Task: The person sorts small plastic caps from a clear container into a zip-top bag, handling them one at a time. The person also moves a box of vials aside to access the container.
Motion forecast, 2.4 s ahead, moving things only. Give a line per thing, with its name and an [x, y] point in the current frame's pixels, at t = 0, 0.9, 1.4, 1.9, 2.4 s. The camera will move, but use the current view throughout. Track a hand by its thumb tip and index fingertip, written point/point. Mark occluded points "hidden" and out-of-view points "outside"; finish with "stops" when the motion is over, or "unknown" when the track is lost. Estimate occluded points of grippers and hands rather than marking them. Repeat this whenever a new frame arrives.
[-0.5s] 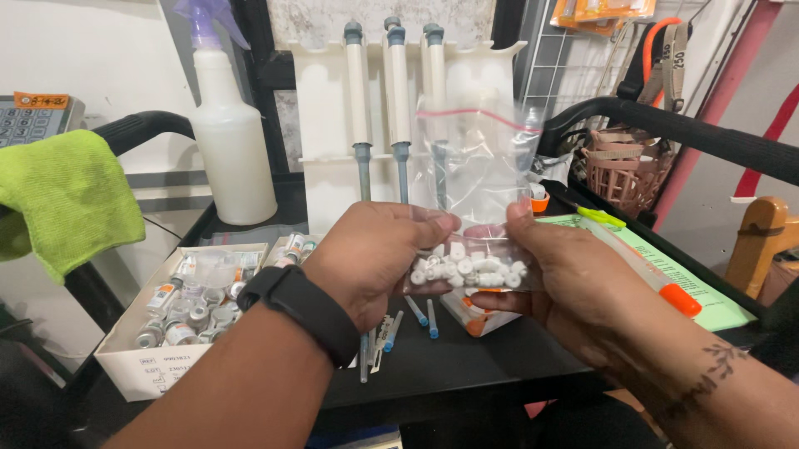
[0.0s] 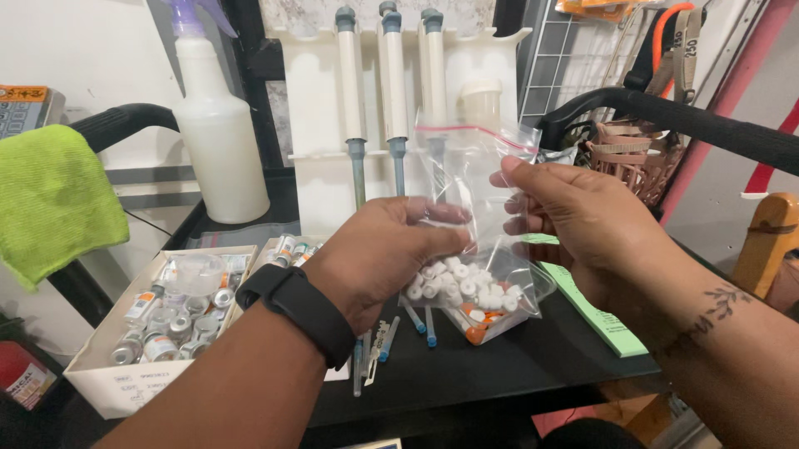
clear zip-top bag of white caps: [472, 218] [475, 228] [476, 227] [484, 228] [500, 231]
left hand: [463, 244]/[470, 228] [465, 155]/[471, 168] [484, 152]/[486, 159] [503, 148]/[504, 157] [491, 149]/[493, 168]
right hand: [517, 169]/[502, 190] [521, 160]/[505, 170] [523, 155]/[508, 168] [528, 145]/[502, 161] [567, 135]/[525, 157]

